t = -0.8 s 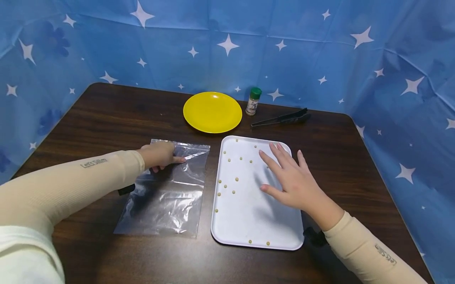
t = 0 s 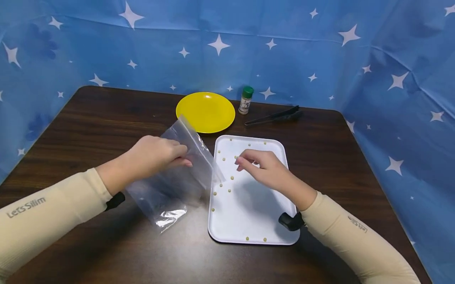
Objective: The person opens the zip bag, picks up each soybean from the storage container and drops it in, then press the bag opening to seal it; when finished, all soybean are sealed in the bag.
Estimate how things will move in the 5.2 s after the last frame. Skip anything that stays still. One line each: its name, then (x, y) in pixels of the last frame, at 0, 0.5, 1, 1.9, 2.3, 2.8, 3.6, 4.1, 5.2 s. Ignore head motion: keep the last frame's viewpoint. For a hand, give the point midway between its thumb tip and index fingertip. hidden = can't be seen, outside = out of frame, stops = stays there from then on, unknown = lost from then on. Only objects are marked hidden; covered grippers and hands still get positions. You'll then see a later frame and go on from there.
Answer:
clear plastic zip bag: (174, 175) (185, 184) (183, 182) (182, 182) (183, 182) (183, 183) (181, 186) (175, 177) (166, 179)
left hand: (181, 161) (191, 170) (200, 158) (200, 158) (198, 164) (196, 162) (195, 156) (176, 154) (165, 159)
right hand: (231, 163) (215, 173) (205, 176) (201, 162) (203, 163) (202, 164) (201, 161) (215, 155) (206, 161)

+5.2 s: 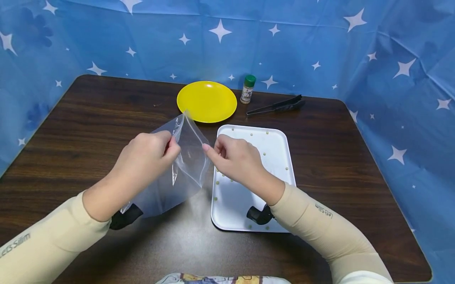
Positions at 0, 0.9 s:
right hand: (208, 152) (254, 161)

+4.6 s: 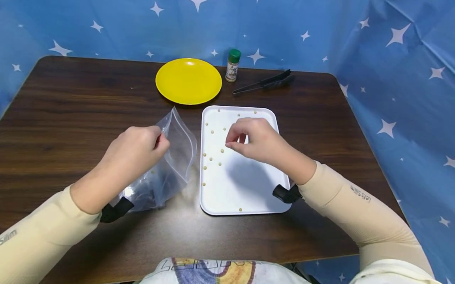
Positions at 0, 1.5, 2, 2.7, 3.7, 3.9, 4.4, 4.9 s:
right hand: (223, 145) (233, 205) (234, 206) (232, 205) (233, 178) (234, 182) (233, 201) (233, 203)

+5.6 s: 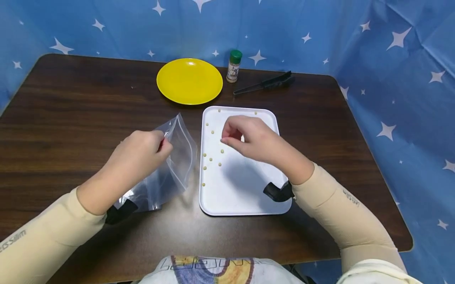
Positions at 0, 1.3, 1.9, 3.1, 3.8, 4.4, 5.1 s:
small yellow soybean: (222, 140) (175, 130) hidden hidden hidden hidden hidden
small yellow soybean: (203, 185) (203, 185) (203, 185) (202, 184) (203, 186) (197, 141) (166, 137)
right hand: (219, 143) (178, 133) (200, 159) (199, 181) (201, 181) (195, 142) (168, 138)

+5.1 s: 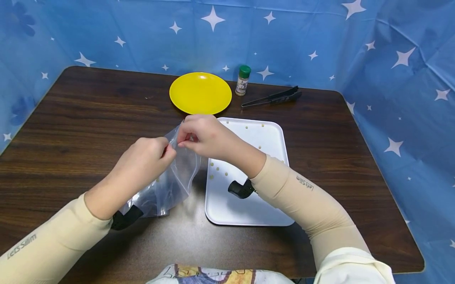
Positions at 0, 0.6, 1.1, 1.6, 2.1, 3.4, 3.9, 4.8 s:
small yellow soybean: (212, 177) (212, 177) (212, 177) (212, 177) (211, 176) (184, 130) (177, 143) hidden
right hand: (180, 145) (191, 141) (210, 156) (209, 171) (208, 174) (185, 132) (178, 143) (211, 146)

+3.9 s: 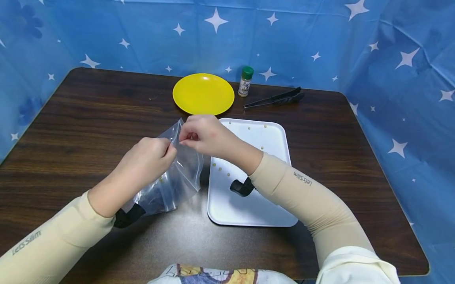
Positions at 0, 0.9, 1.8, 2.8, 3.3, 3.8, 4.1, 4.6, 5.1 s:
small yellow soybean: (229, 173) (229, 173) (227, 172) (226, 173) (213, 140) (180, 140) (176, 146) hidden hidden
right hand: (181, 143) (214, 146) (221, 170) (222, 171) (210, 141) (181, 142) (178, 147) (185, 144) (213, 149)

